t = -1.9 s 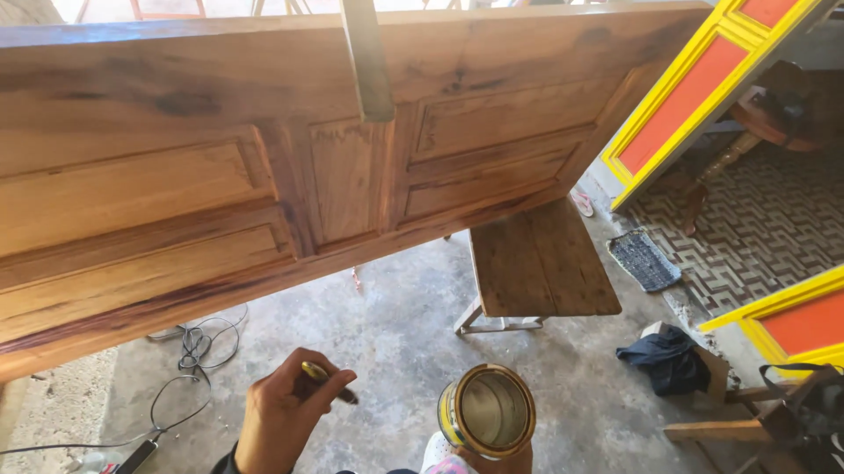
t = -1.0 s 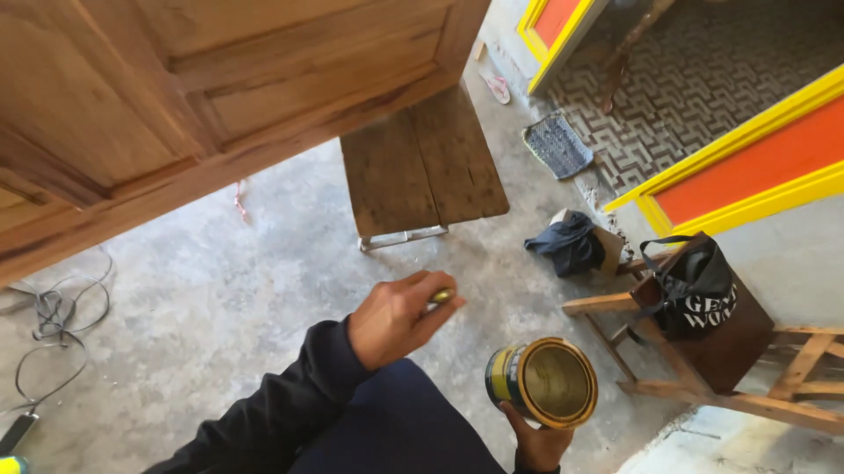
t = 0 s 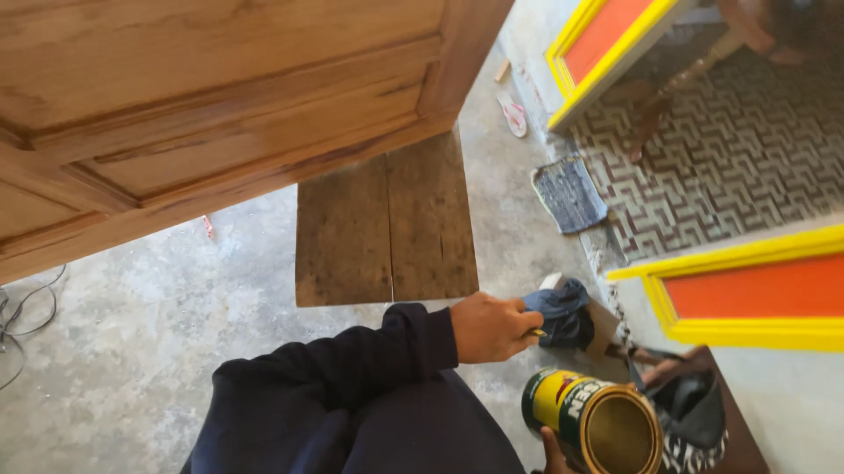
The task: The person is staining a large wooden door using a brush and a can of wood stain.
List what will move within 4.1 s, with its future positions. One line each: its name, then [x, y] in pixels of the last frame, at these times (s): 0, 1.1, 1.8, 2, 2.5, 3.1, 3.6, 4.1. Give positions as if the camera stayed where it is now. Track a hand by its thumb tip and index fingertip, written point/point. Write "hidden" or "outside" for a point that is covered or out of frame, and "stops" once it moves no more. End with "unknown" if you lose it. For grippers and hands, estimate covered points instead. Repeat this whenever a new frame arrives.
blue and yellow paintbrush: [537, 332] [561, 67] [595, 44] [529, 50] [375, 50] outside outside outside
open can of wood stain: [593, 421] [588, 144] [577, 141] [537, 144] [418, 109] [293, 49] [204, 52] [89, 20]
left hand: [533, 342]/[528, 329] [551, 60]/[551, 60] [599, 58]/[598, 47] [537, 63]/[534, 51] [371, 46]/[370, 48] outside outside outside
right hand: [543, 427]/[579, 410] [559, 177]/[599, 131] [556, 171]/[576, 133] [531, 175]/[535, 142] [434, 135]/[415, 88] [317, 74]/[290, 47] [227, 68]/[185, 37] [130, 29]/[72, 10]

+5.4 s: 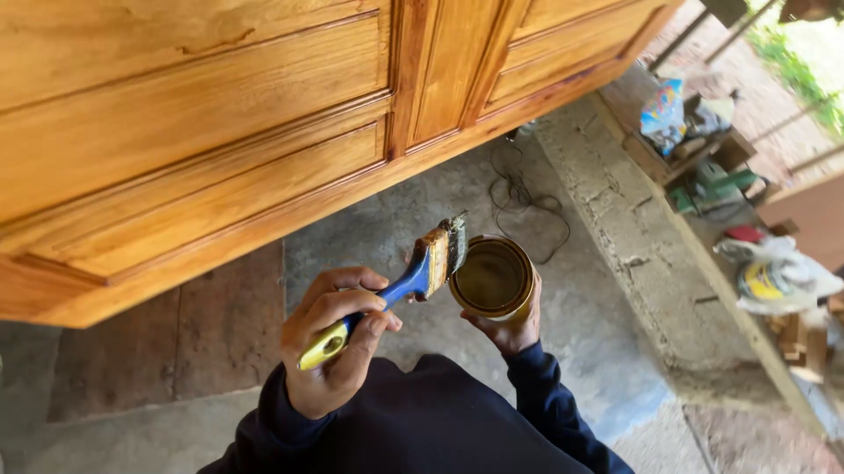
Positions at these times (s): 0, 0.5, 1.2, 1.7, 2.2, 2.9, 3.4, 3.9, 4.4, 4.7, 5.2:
blue and yellow paintbrush: [396, 290] [448, 309] [477, 290] [481, 291] [481, 290] [485, 309] [495, 301] [505, 315] [499, 307] [506, 296] [503, 302]
open can of wood stain: [493, 279] [472, 261] [481, 292] [483, 295] [481, 296] [484, 307] [492, 298] stops
left hand: [379, 310]/[376, 299] [456, 306]/[447, 295] [494, 294]/[485, 286] [499, 293]/[488, 284] [495, 301]/[488, 291] [501, 300]/[489, 298] [513, 310]/[498, 297] [512, 323]/[507, 307] [504, 318]/[496, 303] [509, 311]/[509, 295] [506, 314]/[505, 300]
right hand: [460, 309]/[512, 254] [454, 298]/[478, 242] [456, 320]/[498, 260] [466, 308]/[490, 262] [464, 312]/[470, 273] [477, 326]/[478, 281] [520, 268]/[476, 272] [515, 273]/[478, 272] [515, 275]/[477, 273] [511, 289]/[486, 268] [514, 270]/[473, 277]

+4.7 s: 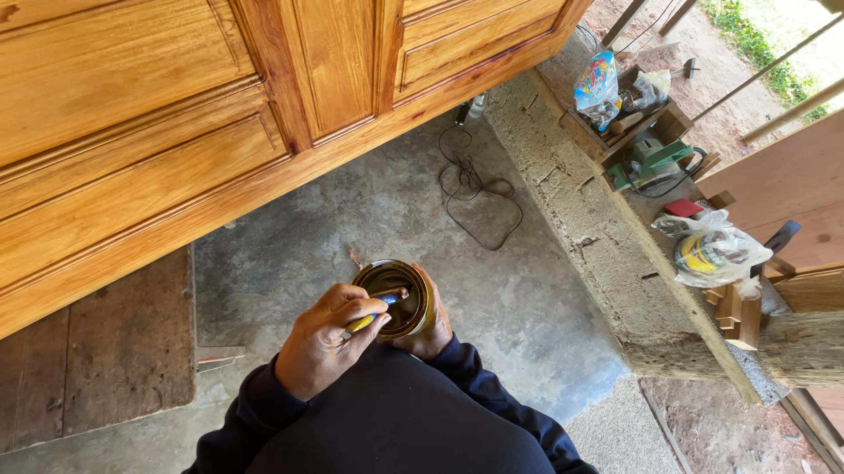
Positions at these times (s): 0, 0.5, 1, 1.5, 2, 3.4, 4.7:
blue and yellow paintbrush: [380, 305] [378, 311] [384, 311] [391, 301] [388, 287] [393, 300] [294, 286]
open can of wood stain: [393, 300] [391, 302] [392, 300] [402, 294] hidden [414, 294] [365, 264]
left hand: [384, 321]/[380, 304] [382, 323]/[378, 309] [385, 331]/[387, 312] [397, 328]/[397, 308] [394, 307]/[387, 290] [401, 315]/[398, 297] [268, 281]/[271, 283]
right hand: [414, 291]/[392, 270] [418, 271]/[374, 280] [422, 270]/[380, 277] [435, 273]/[403, 265] unknown

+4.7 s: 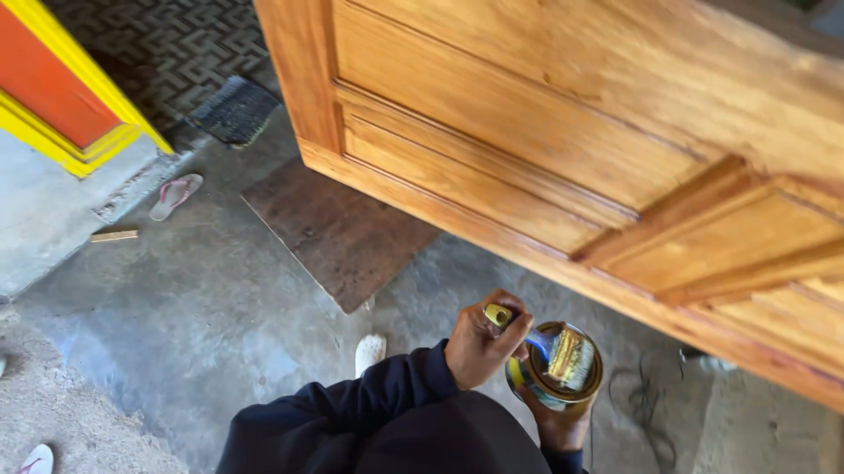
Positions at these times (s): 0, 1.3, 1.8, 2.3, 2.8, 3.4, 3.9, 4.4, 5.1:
blue and yellow paintbrush: [541, 344] [472, 242] [511, 237] [490, 211] [446, 150] [405, 61] [295, 26] [318, 21] [480, 85]
open can of wood stain: [555, 367] [510, 256] [543, 255] [526, 234] [500, 233] [505, 281] [500, 277] [513, 285] [519, 289]
left hand: [530, 322]/[527, 324] [447, 259]/[456, 248] [484, 253]/[494, 242] [466, 229]/[472, 215] [421, 170]/[427, 157] [379, 85]/[382, 70] [276, 53]/[272, 42] [331, 69]/[323, 44] [465, 131]/[470, 109]
right hand: [518, 388]/[566, 357] [475, 290]/[523, 247] [499, 282]/[556, 239] [528, 248]/[528, 230] [458, 260]/[497, 230] [466, 301]/[504, 284] [466, 300]/[499, 277] [483, 309]/[516, 280] [492, 310]/[525, 278]

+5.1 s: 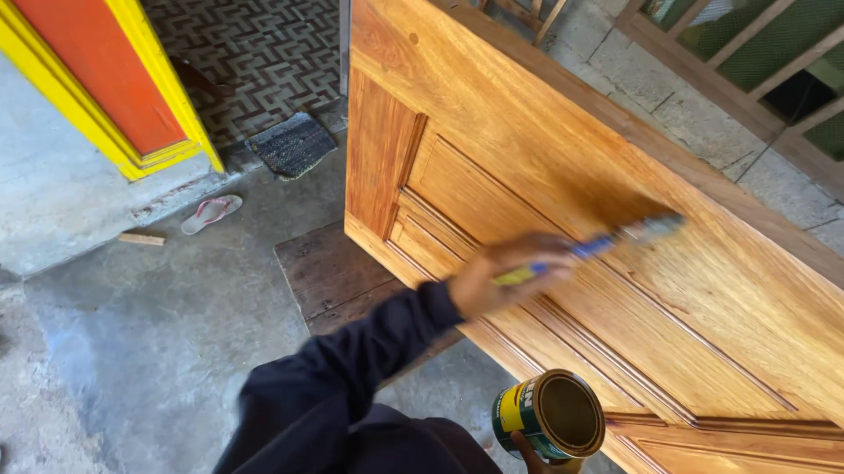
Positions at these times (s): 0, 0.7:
blue and yellow paintbrush: [591, 248] [443, 109]
open can of wood stain: [550, 417] [529, 419]
left hand: [558, 289]/[572, 271] [440, 164]/[446, 138]
right hand: [515, 432]/[559, 405] [493, 435]/[537, 411]

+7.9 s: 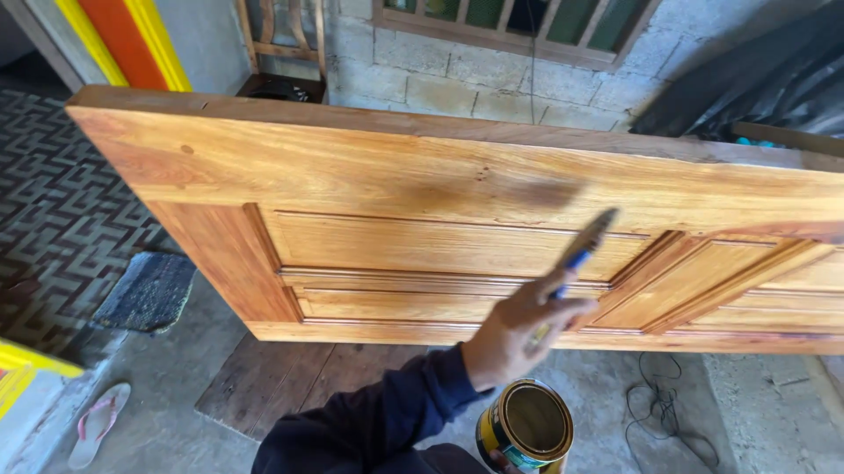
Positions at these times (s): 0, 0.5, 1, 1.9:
blue and yellow paintbrush: [570, 273] [388, 270] [277, 268] [491, 350]
open can of wood stain: hidden [492, 403] [487, 415] [630, 468]

